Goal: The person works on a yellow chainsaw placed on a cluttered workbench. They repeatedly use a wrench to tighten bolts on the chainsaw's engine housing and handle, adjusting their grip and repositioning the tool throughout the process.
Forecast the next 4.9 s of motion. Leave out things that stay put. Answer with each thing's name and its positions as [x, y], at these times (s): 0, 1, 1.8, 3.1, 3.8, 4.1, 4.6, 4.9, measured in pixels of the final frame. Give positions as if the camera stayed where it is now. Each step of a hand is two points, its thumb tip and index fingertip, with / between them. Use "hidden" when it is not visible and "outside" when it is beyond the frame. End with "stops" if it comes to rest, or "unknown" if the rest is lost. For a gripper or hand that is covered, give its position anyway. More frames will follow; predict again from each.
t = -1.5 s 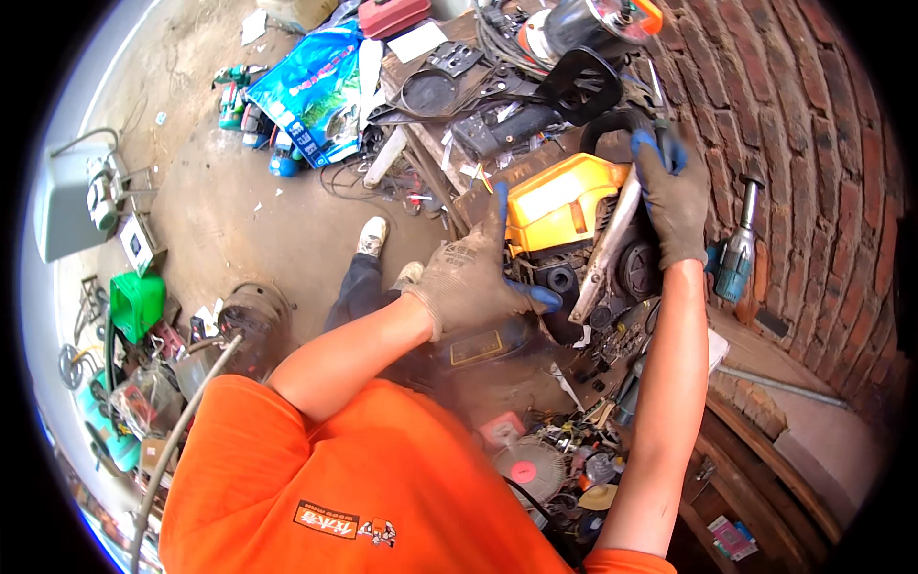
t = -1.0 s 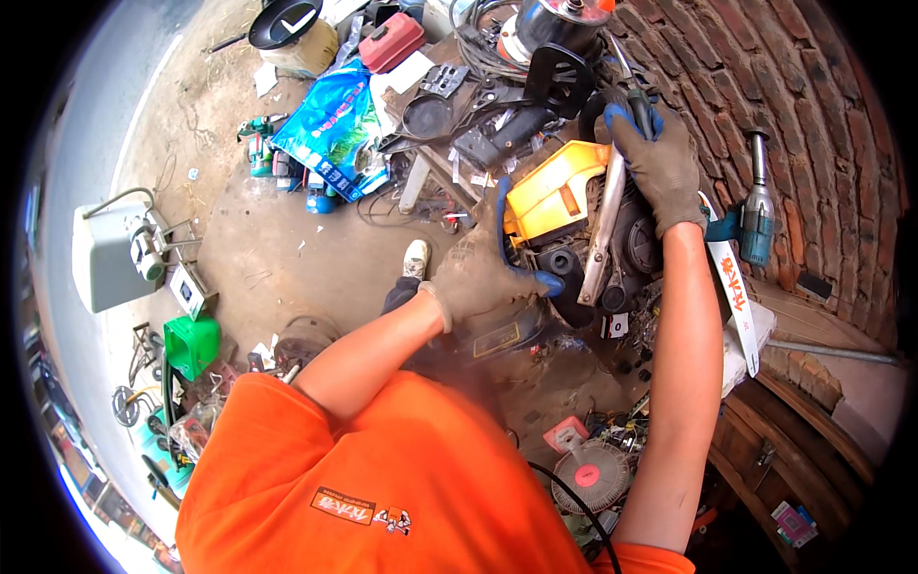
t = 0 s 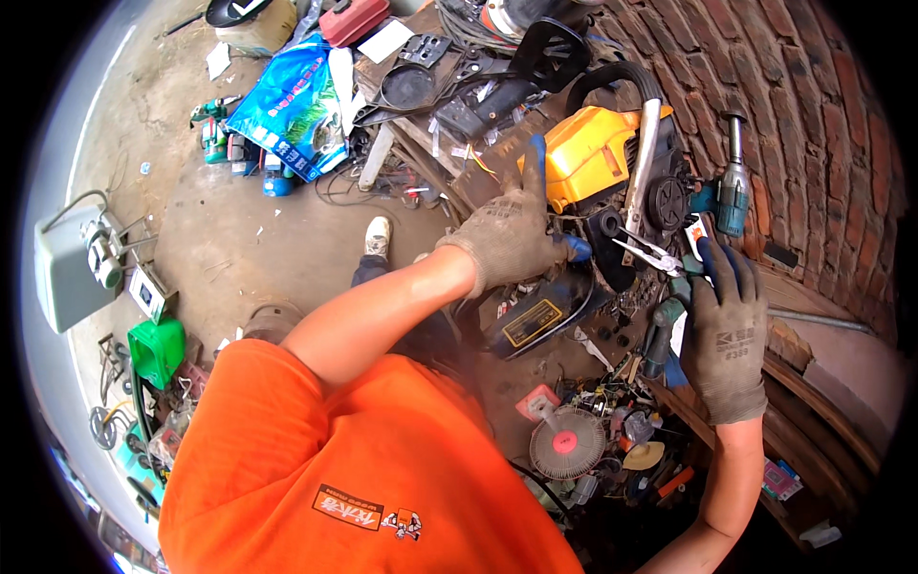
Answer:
yellow chainsaw: [602, 194] [586, 194] [588, 198] [605, 215] [608, 225] [641, 254] [627, 241] [618, 241]
long-nose pliers: [677, 268] [605, 296] [632, 295] [673, 291] [669, 308] [663, 354] [654, 356] [641, 355]
left hand: [564, 249]/[519, 142] [544, 260]/[511, 148] [539, 257]/[504, 172] [562, 308]/[558, 286] [566, 313]/[558, 290] [569, 345]/[561, 303] [563, 335]/[560, 316] [557, 330]/[560, 310]
right hand: [698, 298]/[704, 274] [606, 337]/[609, 323] [648, 336]/[657, 325] [698, 342]/[713, 315] [686, 349]/[702, 336] [667, 390]/[679, 378] [649, 408]/[659, 394] [642, 400]/[648, 389]

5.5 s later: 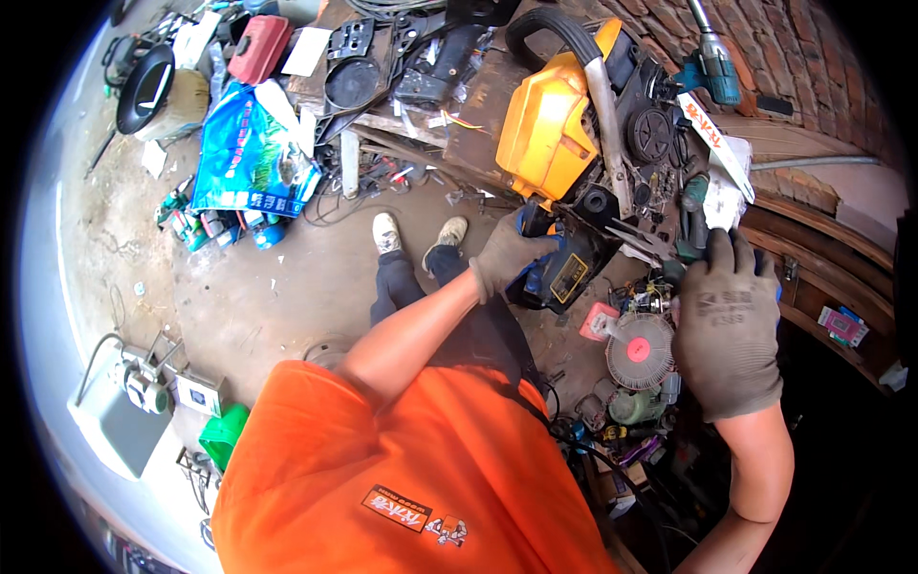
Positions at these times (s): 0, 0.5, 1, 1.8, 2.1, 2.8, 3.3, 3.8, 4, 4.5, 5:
yellow chainsaw: [577, 143] [549, 145] [557, 151] [564, 152] [569, 150] [571, 150] [561, 152] [562, 152] [565, 150] [572, 112] [585, 102]
long-nose pliers: [668, 258] [614, 269] [583, 275] [586, 257] [589, 262] [613, 273] [578, 285] [568, 278] [568, 271] [584, 233] [584, 229]
left hand: [557, 242]/[554, 226] [525, 237]/[513, 202] [542, 234]/[475, 142] [558, 244]/[490, 148] [559, 247]/[495, 150] [559, 236]/[494, 142] [543, 233]/[487, 145] [543, 230]/[489, 118] [543, 229]/[493, 118] [545, 192]/[498, 111] [538, 104]/[559, 87]
right hand: [694, 287]/[698, 267] [617, 315]/[610, 301] [594, 318]/[572, 308] [586, 290]/[572, 292] [594, 300]/[588, 296] [644, 318]/[617, 329] [575, 334]/[586, 316] [557, 323]/[572, 311] [560, 318]/[576, 308] [582, 284]/[596, 269] [579, 269]/[591, 255]

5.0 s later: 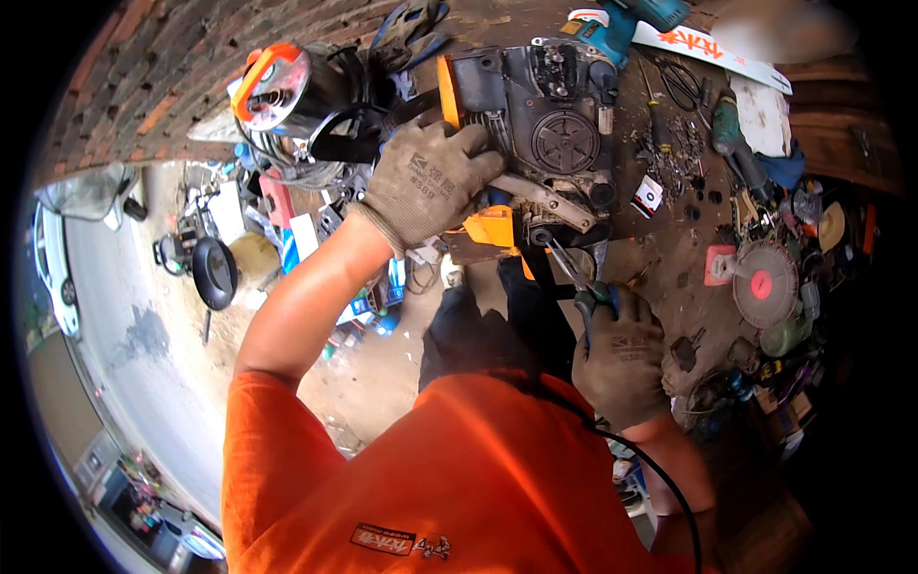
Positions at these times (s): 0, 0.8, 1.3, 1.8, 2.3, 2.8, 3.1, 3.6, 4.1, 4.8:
yellow chainsaw: [524, 161] [524, 160] [524, 155] [529, 154] [529, 156] [534, 159] [551, 164] [553, 186] [557, 204] [565, 198]
long-nose pliers: [585, 287] [556, 285] [544, 280] [552, 283] [556, 282] [580, 308] [601, 276] [625, 258] [632, 266] [637, 251]
left hand: [480, 201]/[490, 167] [487, 205]/[494, 168] [492, 210]/[500, 177] [488, 204]/[492, 164] [479, 203]/[491, 172] [503, 192]/[505, 155] [540, 162]/[552, 137] [595, 133]/[595, 122] [584, 159]/[585, 141] [602, 154]/[608, 137]
right hand: [590, 331]/[601, 309] [571, 303]/[540, 316] [556, 299]/[525, 314] [565, 307]/[529, 305] [572, 304]/[538, 311] [569, 347]/[575, 331] [603, 321]/[622, 300] [618, 315]/[631, 292] [650, 311]/[648, 288] [650, 300]/[657, 288]

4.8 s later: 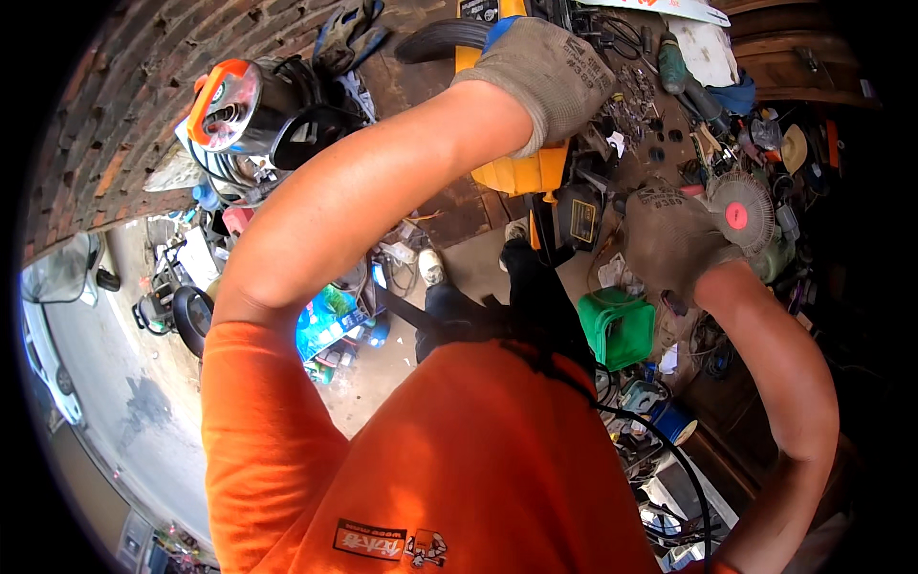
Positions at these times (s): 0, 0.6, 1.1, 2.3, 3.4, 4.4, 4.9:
yellow chainsaw: [534, 158] [535, 156] [518, 118] [483, 112] [505, 114] stops
long-nose pliers: [614, 197] [600, 186] [639, 222] [545, 254] [545, 262] [547, 255] [522, 262]
left hand: [561, 108]/[563, 91] [582, 88]/[574, 81] [506, 112]/[501, 92] [486, 199]/[497, 142] [490, 178]/[514, 140] [495, 189]/[515, 147] [502, 190]/[515, 145]
right hand: [638, 241]/[641, 228] [619, 240]/[620, 227] [651, 260]/[659, 233] [539, 282]/[535, 290] [567, 279]/[533, 277] [606, 232]/[556, 250] [539, 255]/[519, 269]

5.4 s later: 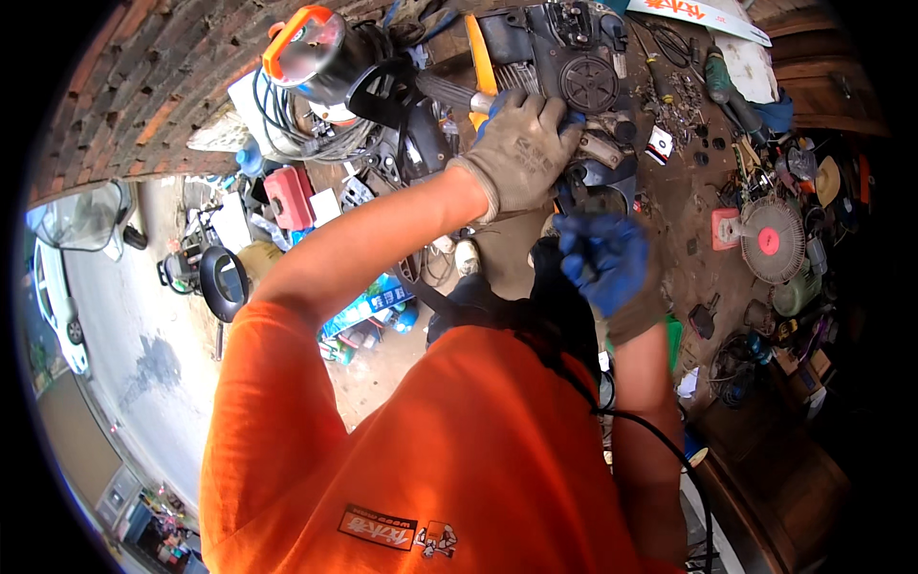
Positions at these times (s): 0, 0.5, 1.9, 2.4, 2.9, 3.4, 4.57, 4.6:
yellow chainsaw: [559, 92] [560, 90] [548, 90] [540, 94] [544, 101] [563, 109] [581, 97] [582, 96]
long-nose pliers: [577, 222] [616, 266] [639, 239] [680, 274] [692, 301] [684, 246] [684, 188] [687, 188]
left hand: [555, 170]/[571, 126] [546, 157]/[568, 117] [527, 153]/[545, 106] [524, 150]/[522, 93] [534, 229]/[514, 213] [594, 185]/[486, 152] [611, 161]/[515, 103] [609, 159]/[515, 102]
right hand: [597, 213]/[572, 218] [629, 290]/[601, 281] [634, 270]/[626, 265] [675, 299]/[666, 291] [685, 322]/[681, 312] [696, 292]/[688, 260] [701, 244]/[694, 211] [703, 246]/[698, 214]

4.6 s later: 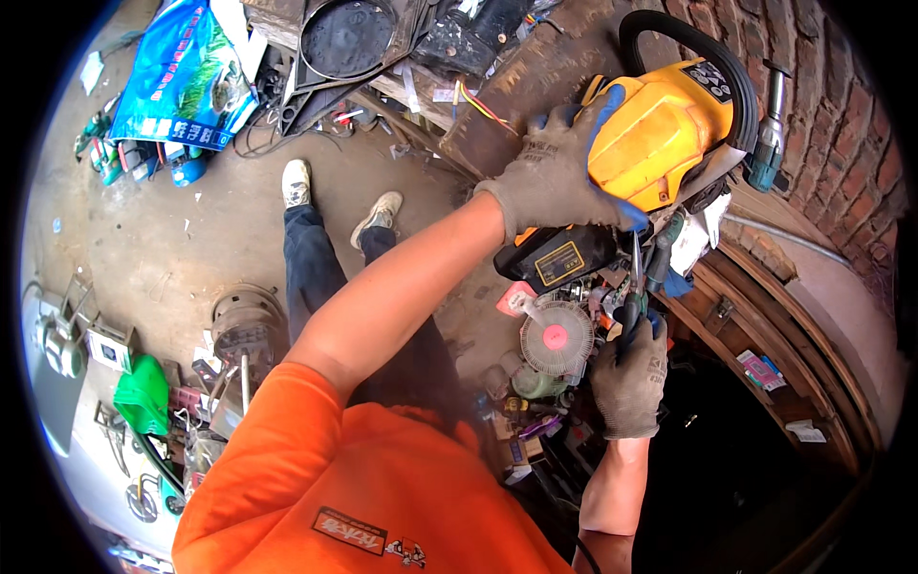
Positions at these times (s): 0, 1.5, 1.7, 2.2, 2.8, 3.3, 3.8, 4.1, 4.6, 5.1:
yellow chainsaw: [648, 158] [643, 148] [639, 146] [624, 142] [599, 107] [654, 152] stops
long-nose pliers: [637, 294] [647, 280] [653, 307] [654, 295] [625, 286] [642, 262] stops
small black rubber plug: [629, 265] [629, 265] [629, 265] [629, 265] [629, 265] [629, 265] [614, 255] [641, 302] [588, 311] hidden
left hand: [622, 222]/[610, 95] [633, 172]/[586, 64] [623, 180]/[576, 67] [590, 209]/[537, 92] [558, 175]/[524, 83] [618, 269]/[646, 240] [604, 296]/[612, 267] [618, 309]/[614, 286] [569, 305]/[569, 282] [584, 215]/[562, 201]
right hand: [613, 347]/[627, 319] [648, 330]/[658, 303] [648, 367]/[650, 333] [633, 334]/[632, 302] [611, 296]/[615, 288] [620, 274]/[632, 259] [618, 237]/[621, 226] [632, 290]/[638, 275] [588, 304]/[592, 279] [600, 303]/[604, 281]

